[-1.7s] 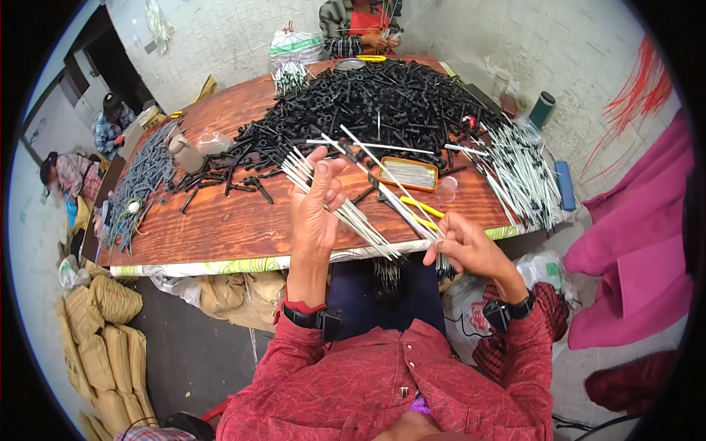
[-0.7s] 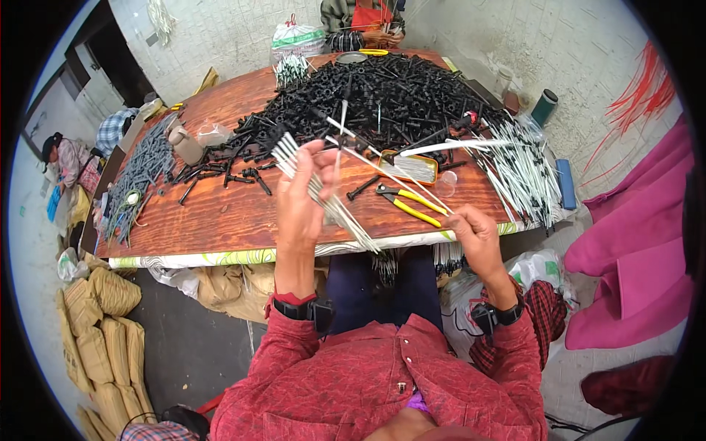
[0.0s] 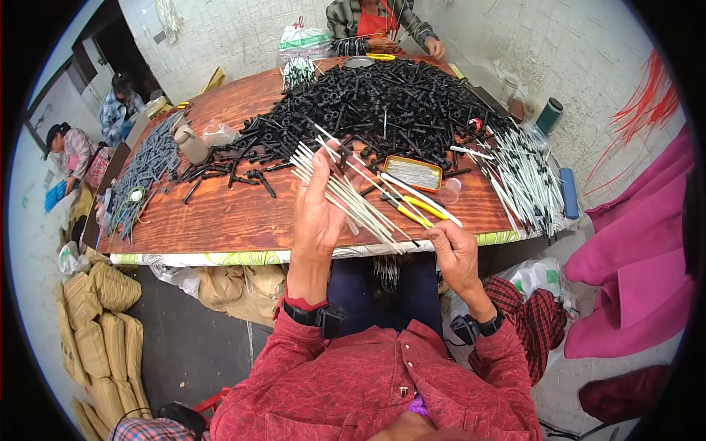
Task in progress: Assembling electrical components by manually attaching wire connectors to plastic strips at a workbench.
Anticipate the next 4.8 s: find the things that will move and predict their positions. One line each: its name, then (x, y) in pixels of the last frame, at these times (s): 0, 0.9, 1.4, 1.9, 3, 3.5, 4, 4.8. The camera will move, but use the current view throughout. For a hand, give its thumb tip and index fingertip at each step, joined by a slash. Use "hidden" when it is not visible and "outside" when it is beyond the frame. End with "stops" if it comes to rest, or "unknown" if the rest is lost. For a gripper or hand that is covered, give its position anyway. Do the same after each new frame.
bundle of white ribs with black connectors: (342, 196) (356, 223) (354, 228) (358, 227) (348, 231) (354, 233) (349, 228) (348, 233)
white hinged rib with black connector: (377, 181) (370, 231) hidden hidden hidden hidden hidden hidden
white hinged rib with black connector: hidden hidden hidden hidden hidden hidden (545, 188) (528, 209)
left hand: (323, 152)/(337, 144) (330, 183)/(344, 178) (319, 185)/(327, 174) (327, 186)/(333, 172) (319, 185)/(324, 175) (328, 196)/(330, 177) (322, 189)/(325, 174) (317, 188)/(325, 179)
right hand: (433, 229)/(431, 234) (405, 276)/(399, 286) (512, 202)/(517, 205) (540, 186)/(532, 190) (519, 181)/(520, 190) (506, 206)/(514, 207) (533, 190)/(534, 206) (525, 215)/(529, 228)

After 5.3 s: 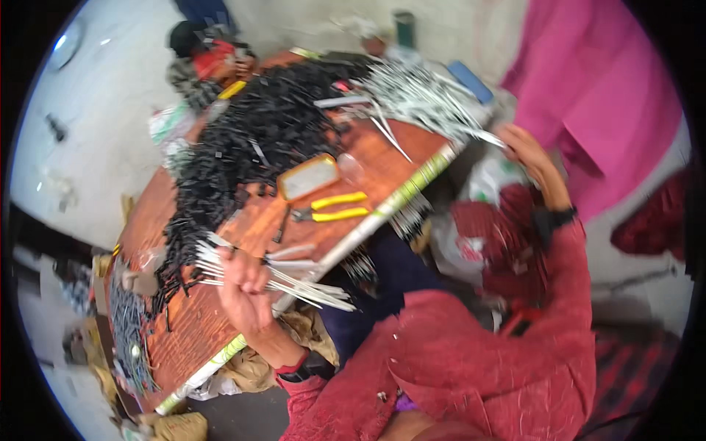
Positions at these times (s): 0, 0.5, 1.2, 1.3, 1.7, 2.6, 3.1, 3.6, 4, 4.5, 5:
bundle of white ribs with black connectors: (271, 279) (284, 273) (275, 265) (277, 270) (262, 274) (257, 263) (269, 257) (264, 259) (264, 264) (268, 261) (260, 262)
white hinged rib with black connector: (474, 132) (486, 70) (282, 239) (286, 238) (288, 207) (293, 168) (287, 212) (280, 222) (272, 229) (270, 221) (275, 231)
left hand: (227, 263)/(227, 251) (244, 250)/(252, 240) (239, 243)/(241, 231) (238, 247)/(239, 235) (213, 256)/(219, 244) (225, 243)/(236, 231) (234, 236)/(243, 220) (228, 242)/(232, 224) (228, 241)/(232, 228) stops
right hand: (503, 131)/(502, 137) (511, 101)/(500, 96) (357, 252)/(369, 280) (353, 257)/(366, 285) (368, 218)/(377, 230) (392, 163)/(400, 159) (366, 199)/(374, 194) (356, 222)/(362, 218) (353, 223)/(356, 220) (353, 231)/(357, 233) (343, 247)/(349, 252)

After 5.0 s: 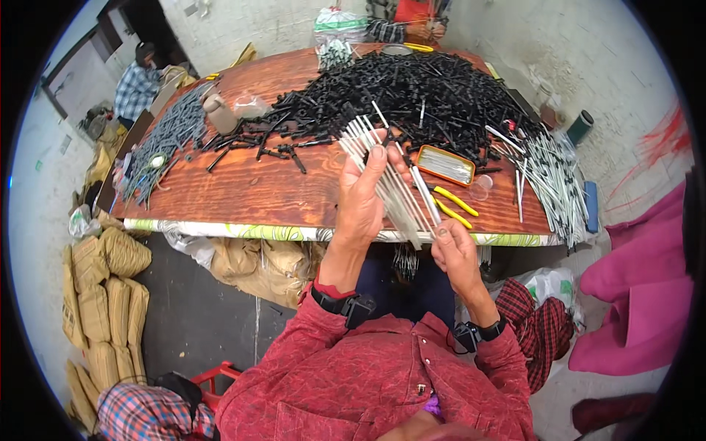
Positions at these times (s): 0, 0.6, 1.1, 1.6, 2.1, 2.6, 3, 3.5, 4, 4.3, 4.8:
bundle of white ribs with black connectors: (386, 183) (400, 213) (391, 225) (393, 247) (374, 271) (369, 270) (363, 280) (365, 234) (383, 236) (380, 225) (379, 234)
black plastic tube with collar: (351, 197) (351, 197) (351, 197) (351, 197) (351, 197) (351, 197) (361, 194) (373, 175) stops
left hand: (378, 148)/(385, 140) (399, 183)/(412, 168) (406, 211)/(416, 201) (410, 239)/(423, 239) (394, 264)/(404, 273) (377, 272)/(391, 284) (374, 286)/(392, 296) (378, 218)/(395, 220) (395, 211)/(409, 211) (399, 208)/(410, 209) (394, 208)/(402, 211)
right hand: (441, 229)/(438, 236) (411, 251)/(424, 211) (425, 242)/(426, 214) (415, 214)/(412, 187) (385, 242)/(380, 237) (397, 195)/(389, 191) (362, 195)/(355, 187) (386, 186)/(376, 186) (414, 187)/(398, 198) (415, 179)/(407, 170) (390, 186)/(382, 176)

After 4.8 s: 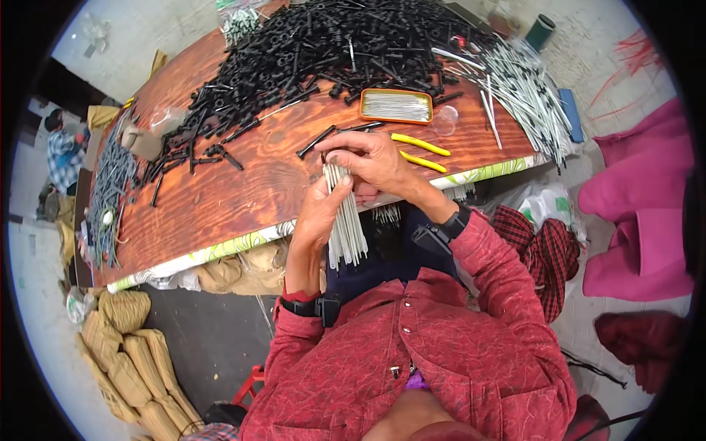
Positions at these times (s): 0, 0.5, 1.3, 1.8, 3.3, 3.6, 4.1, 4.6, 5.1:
thin metal wire: hidden (384, 106) (359, 142) (359, 143) (351, 151) (350, 152) (348, 152) (344, 152) (342, 153)
right hand: (337, 155)/(325, 146) (390, 104)/(393, 101) (364, 145)/(356, 141) (363, 147)/(353, 143) (358, 151)/(352, 146) (359, 151)/(351, 145) (355, 154)/(347, 151) (353, 152)/(347, 146) (354, 154)/(352, 147)

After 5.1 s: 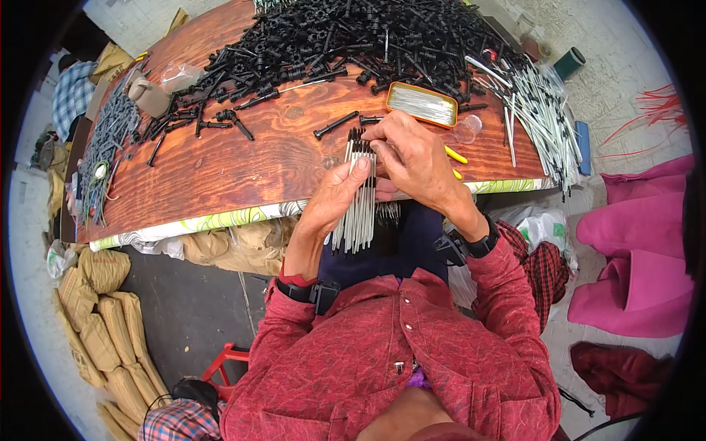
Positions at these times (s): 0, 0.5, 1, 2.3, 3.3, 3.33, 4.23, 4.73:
bundle of white ribs with black connectors: (356, 191) (357, 192) (357, 196) (348, 222) (330, 210) (330, 211) (343, 230) (345, 243)
thin metal wire: (365, 140) (359, 142) (350, 144) hidden hidden hidden hidden hidden
left hand: (367, 156)/(386, 166) (364, 157)/(388, 171) (372, 168)/(385, 179) (348, 212)/(362, 211) (328, 212)/(340, 218) (327, 214)/(338, 219) (352, 238)/(354, 243) (354, 251)/(355, 252)
right hand: (378, 143)/(376, 136) (372, 147)/(366, 140) (363, 147)/(358, 138) (390, 205)/(336, 205) (349, 242)/(349, 213) (349, 242)/(350, 214) (365, 244)/(352, 212) (345, 221)/(331, 208)

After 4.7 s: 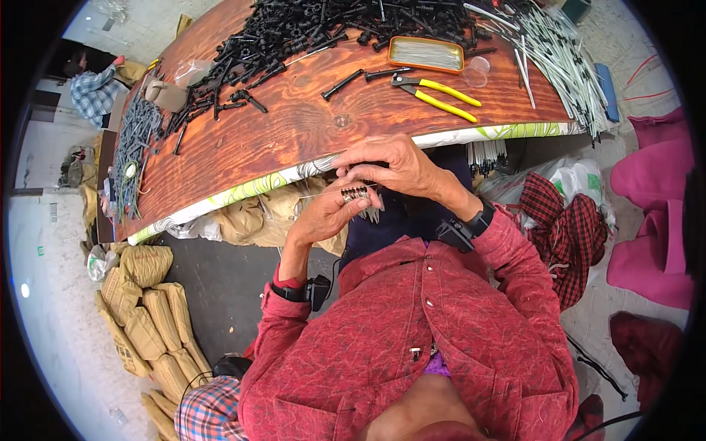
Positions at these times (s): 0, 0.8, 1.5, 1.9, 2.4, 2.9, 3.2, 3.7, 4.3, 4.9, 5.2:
bundle of white ribs with black connectors: (359, 196) (357, 193) (354, 189) (353, 187) (365, 184) (361, 179) (355, 178) stops
thin metal wire: hidden hidden hidden hidden (344, 176) (339, 172) (320, 178) (320, 181) hidden hidden hidden
left hand: (369, 203)/(373, 206) (369, 194)/(376, 195) (366, 193)/(372, 191) (364, 188)/(368, 184) (375, 182)/(381, 179) (372, 179)/(383, 168) (366, 174)/(374, 158) (364, 174)/(370, 155) (365, 179)/(376, 161) unknown
right hand: (356, 173)/(340, 161) (350, 178)/(333, 163) (358, 175)/(347, 160) (358, 170)/(343, 153) (370, 157)/(350, 157) (387, 151)/(372, 146) (385, 171)/(377, 157) (378, 168)/(379, 161) (416, 69)/(412, 65) (426, 45)/(428, 43) (418, 66)/(413, 64)

